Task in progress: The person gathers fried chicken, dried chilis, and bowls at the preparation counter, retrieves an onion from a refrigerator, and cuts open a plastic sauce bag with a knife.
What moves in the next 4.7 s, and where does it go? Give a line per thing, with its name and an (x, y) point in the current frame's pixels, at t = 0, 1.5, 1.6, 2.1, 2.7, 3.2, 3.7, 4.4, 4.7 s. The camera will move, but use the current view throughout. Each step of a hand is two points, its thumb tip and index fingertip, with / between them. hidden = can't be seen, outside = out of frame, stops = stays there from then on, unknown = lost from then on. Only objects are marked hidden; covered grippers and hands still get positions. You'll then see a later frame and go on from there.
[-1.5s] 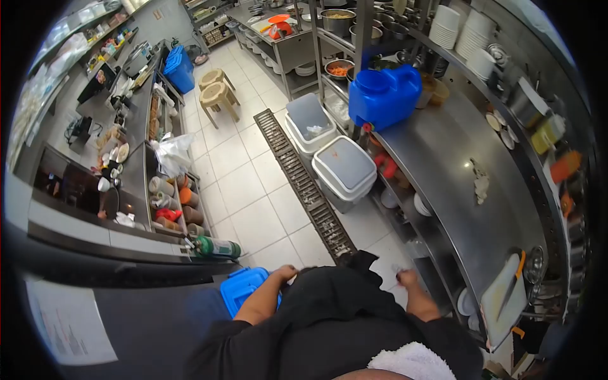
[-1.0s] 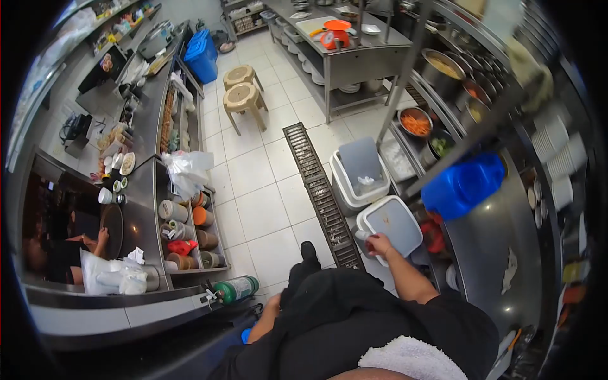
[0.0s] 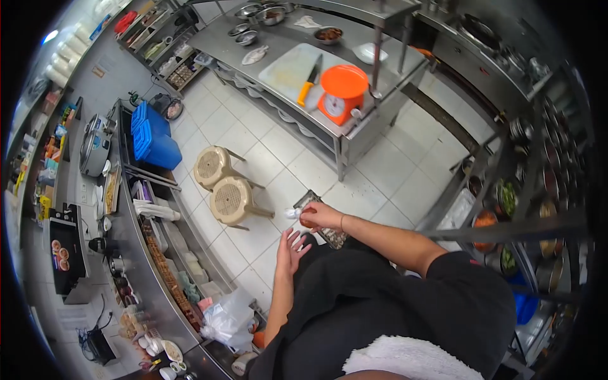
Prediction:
plastic bag of red sauce: (298, 213) (318, 146) (319, 150) (315, 152) (283, 160) (231, 176) (225, 126) (208, 117) (204, 91)
small steel mixing bowl: hidden (525, 132) (525, 131) (526, 138) (522, 123) (403, 53) (275, 46) stops
left hand: (286, 232)/(296, 230) (320, 144)/(319, 149) (319, 144)/(319, 149) (316, 149)/(318, 153) (289, 157)/(288, 162) (235, 171)/(237, 173) (227, 126)/(227, 128) (211, 116)/(210, 117) (206, 89)/(204, 93)
right hand: (303, 216)/(304, 215) (518, 128)/(521, 130) (518, 127)/(523, 131) (521, 140)/(524, 139) (525, 115)/(529, 125) (405, 39)/(404, 44) (269, 39)/(271, 40) (268, 23)/(275, 22) (275, 15)/(281, 18)

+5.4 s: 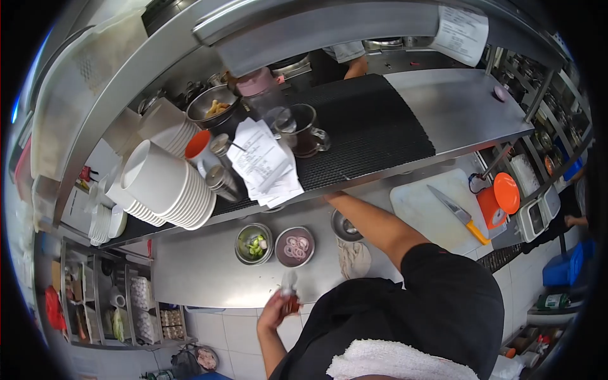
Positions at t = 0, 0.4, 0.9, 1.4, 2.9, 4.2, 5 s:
plastic bag of red sauce: (290, 296) (349, 201) (366, 185) (367, 177) (380, 167) (352, 222) (352, 222)
left hand: (289, 295)/(293, 291) (337, 194)/(340, 193) (339, 225)/(338, 219) (347, 254)/(347, 250) (342, 271)/(326, 276) (334, 265)/(333, 266) (295, 286)/(293, 288)
right hand: (299, 191)/(306, 189) (350, 185)/(342, 190) (374, 163)/(368, 162) (378, 169)/(373, 167) (396, 166)/(395, 165) (374, 211)/(378, 202) (291, 190)/(299, 180)

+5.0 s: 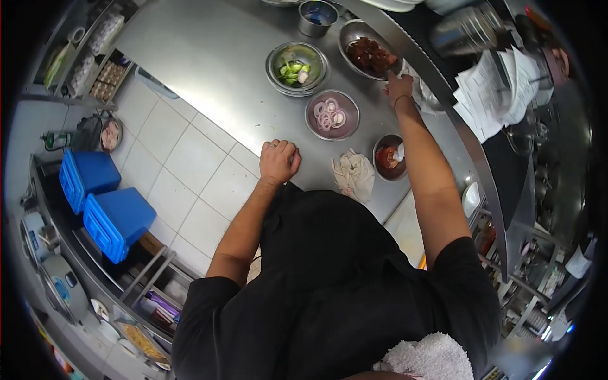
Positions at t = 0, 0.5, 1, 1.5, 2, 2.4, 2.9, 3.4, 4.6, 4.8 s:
round metal strainer: (371, 51) (369, 61) (416, 79) (441, 116) (441, 113) (444, 120) hidden hidden hidden hidden
small steel bowl for fried chicken: (429, 97) (429, 97) (429, 97) (429, 97) (429, 97) (429, 97) (429, 97) (429, 97) (463, 174) (462, 170)
left hand: (296, 152)/(293, 152) (298, 153)/(294, 153) (298, 151)/(295, 152) (298, 151)/(295, 152) (297, 152)/(295, 152) (297, 152)/(294, 152) (300, 152)/(297, 152) (301, 152)/(297, 152) (305, 154)/(300, 154) (290, 147)/(276, 140)
right hand: (387, 74)/(397, 76) (392, 80)/(397, 83) (441, 98)/(436, 93) (452, 137)/(456, 133) (458, 136)/(462, 135) (460, 132)/(466, 128) (393, 92)/(389, 95) (433, 138)/(430, 140) (445, 169)/(440, 168) (461, 201)/(463, 201)

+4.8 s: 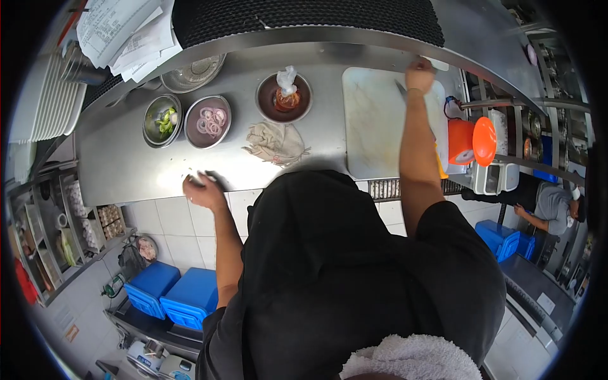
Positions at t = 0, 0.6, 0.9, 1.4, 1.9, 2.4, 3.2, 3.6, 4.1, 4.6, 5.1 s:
plastic bag of red sauce: (286, 95) (286, 95) (286, 95) (286, 95) (286, 95) (284, 62) (332, 63) (359, 68) (351, 81) (329, 73) (323, 74)
small steel mixing bowl: (284, 97) (284, 97) (284, 97) (289, 70) (287, 55) (293, 62) stops
left hand: (201, 174)/(190, 179) (186, 181)/(198, 191) (186, 182)/(196, 195) (185, 182)/(195, 195) (186, 183)/(196, 196) (186, 182)/(196, 195) (260, 142)/(242, 134) (341, 85)/(335, 70) (336, 82)/(334, 81) (334, 64)/(326, 60) (320, 62)/(313, 57)
right hand: (413, 61)/(417, 60) (414, 51)/(417, 45) (378, 63)/(382, 56) (307, 77)/(305, 81) (305, 65)/(307, 70) (293, 56)/(284, 51) (347, 51)/(342, 48) (385, 53)/(380, 47) (375, 69)/(369, 66) (352, 66)/(342, 62) (328, 65)/(329, 59)

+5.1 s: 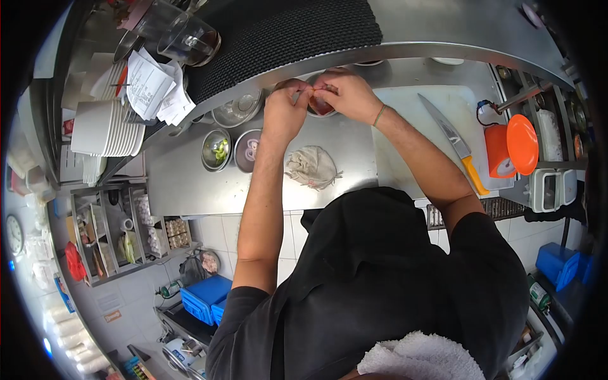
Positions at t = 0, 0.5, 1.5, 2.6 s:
plastic bag of red sauce: (321, 102) (322, 104) (317, 100) (308, 108)
chef's knife with yellow handle: (457, 143) (457, 143) (447, 131) (372, 127)
left hand: (311, 93)/(308, 89) (316, 99)/(314, 95) (308, 97)/(303, 94) (304, 100)/(298, 98)
right hand: (319, 93)/(321, 88) (323, 94)/(322, 95) (458, 165)/(464, 146) (402, 160)/(393, 143)

